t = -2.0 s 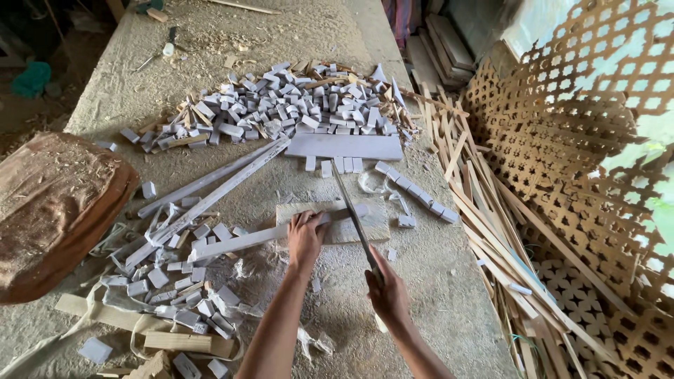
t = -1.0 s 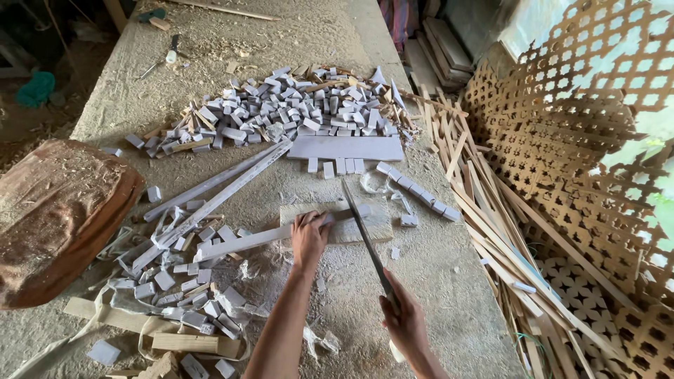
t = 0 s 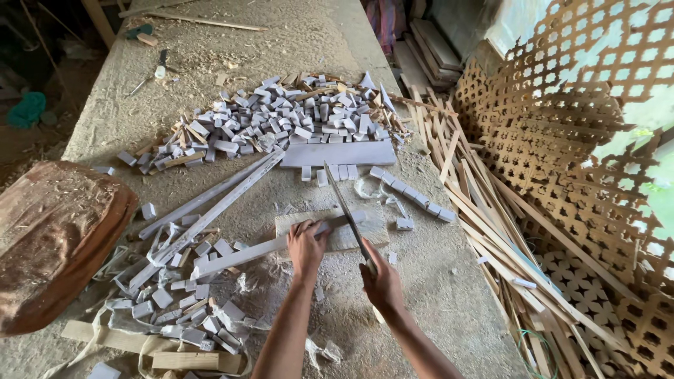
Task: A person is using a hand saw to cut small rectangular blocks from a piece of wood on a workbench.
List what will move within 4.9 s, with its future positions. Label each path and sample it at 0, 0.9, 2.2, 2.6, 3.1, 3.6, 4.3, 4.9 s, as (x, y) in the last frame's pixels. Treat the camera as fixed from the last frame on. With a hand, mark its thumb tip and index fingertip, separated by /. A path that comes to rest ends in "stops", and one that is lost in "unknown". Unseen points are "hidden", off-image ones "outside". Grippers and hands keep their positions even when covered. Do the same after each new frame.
hand saw: (355, 232) (369, 260) (353, 229) (364, 245) (368, 256) (355, 232) (357, 238) (368, 259)
right hand: (360, 267)/(365, 240) (385, 311)/(389, 282) (359, 264)/(365, 237) (375, 286)/(381, 258) (380, 302)/(385, 275) (362, 266)/(367, 239) (364, 272)/(371, 245) (379, 308)/(383, 281)

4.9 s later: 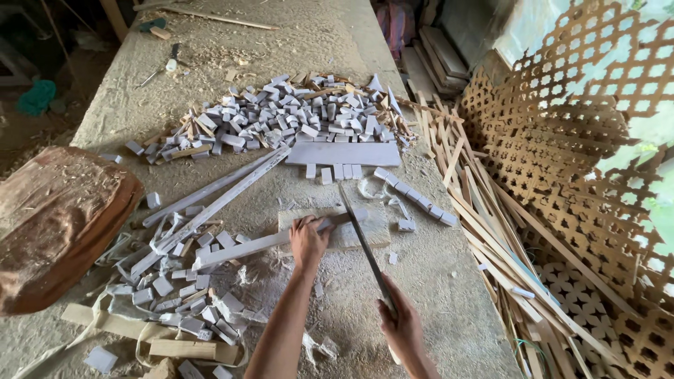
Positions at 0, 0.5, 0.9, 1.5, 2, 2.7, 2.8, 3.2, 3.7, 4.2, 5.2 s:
hand saw: (369, 256) (361, 239) (355, 226) (360, 235) (367, 253) (356, 229) (354, 224) (354, 225) (368, 248) (370, 253) (358, 225)
right hand: (378, 305)/(383, 278) (369, 281)/(375, 255) (358, 257)/(365, 233) (367, 276)/(373, 248) (380, 304)/(385, 277) (361, 262)/(366, 235) (361, 257)/(362, 232) (361, 257)/(362, 231) (376, 290)/(382, 261) (378, 297)/(383, 268) (360, 258)/(367, 232)

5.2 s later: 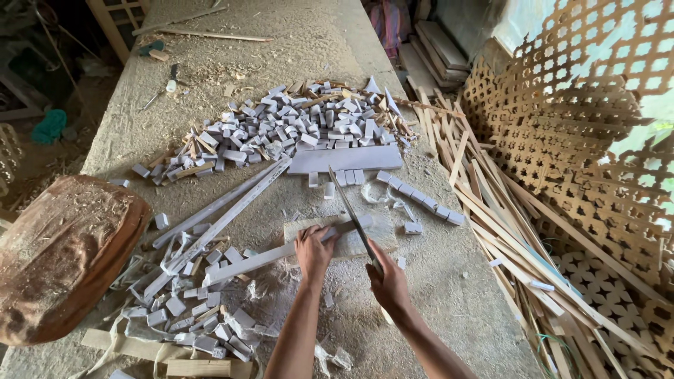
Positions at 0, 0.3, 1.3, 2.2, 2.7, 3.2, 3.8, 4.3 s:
hand saw: (361, 234) (370, 251) (381, 266) (360, 231) (363, 228) (370, 230) (364, 234) (358, 234)
right hand: (366, 267)/(372, 240) (380, 292)/(384, 264) (394, 317)/(398, 288) (366, 261)/(373, 242) (372, 267)/(377, 243) (379, 273)/(387, 250) (370, 271)/(378, 247) (362, 270)/(366, 244)

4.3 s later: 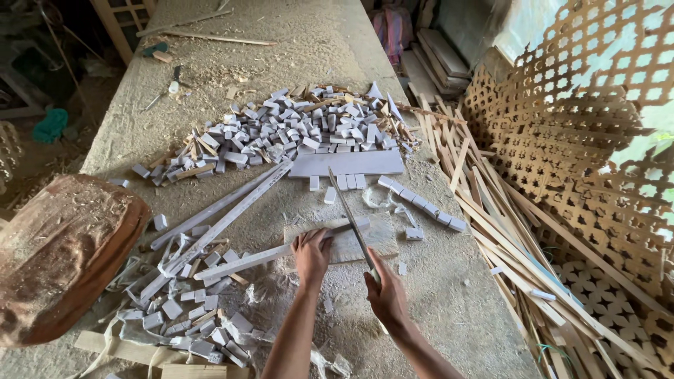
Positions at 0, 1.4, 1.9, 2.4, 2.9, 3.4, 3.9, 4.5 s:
hand saw: (360, 239) (370, 261) (359, 238) (358, 236) (358, 234) (363, 245) (371, 261) (357, 234)
right hand: (364, 275)/(368, 249) (380, 307)/(384, 280) (365, 275)/(369, 246) (362, 268)/(367, 242) (361, 271)/(366, 243) (372, 291)/(377, 263) (385, 320)/(390, 289) (362, 273)/(367, 245)

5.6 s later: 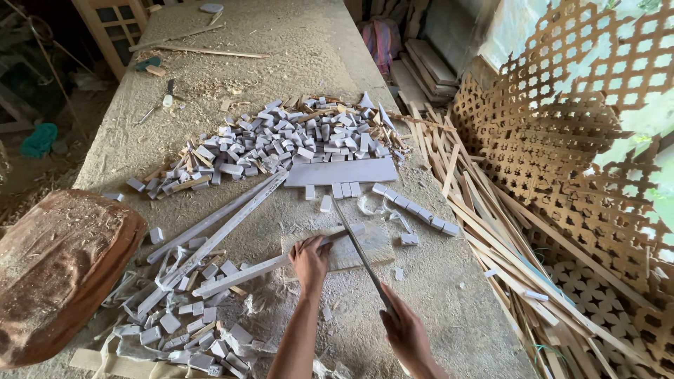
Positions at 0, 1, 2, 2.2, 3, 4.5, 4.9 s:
hand saw: (366, 265) (353, 242) (365, 263) (371, 271) (363, 259) (360, 260) (363, 267)
right hand: (382, 315)/(384, 286) (362, 281)/(366, 255) (378, 311)/(380, 282) (385, 326)/(388, 297) (377, 305)/(381, 276) (370, 304)/(375, 275) (374, 320)/(380, 291)

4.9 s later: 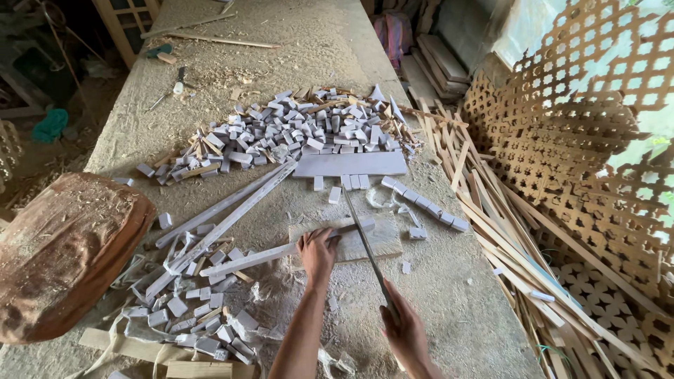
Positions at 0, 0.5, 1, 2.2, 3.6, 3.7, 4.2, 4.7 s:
hand saw: (372, 259) (365, 242) (364, 238) (376, 264) (367, 244) (369, 251) (379, 269) (369, 247)
right hand: (381, 312)/(388, 283) (370, 283)/(375, 256) (367, 278)/(374, 250) (386, 314)/(391, 286) (373, 285)/(379, 258) (379, 294)/(383, 266) (394, 323)/(397, 296) (377, 289)/(380, 262)

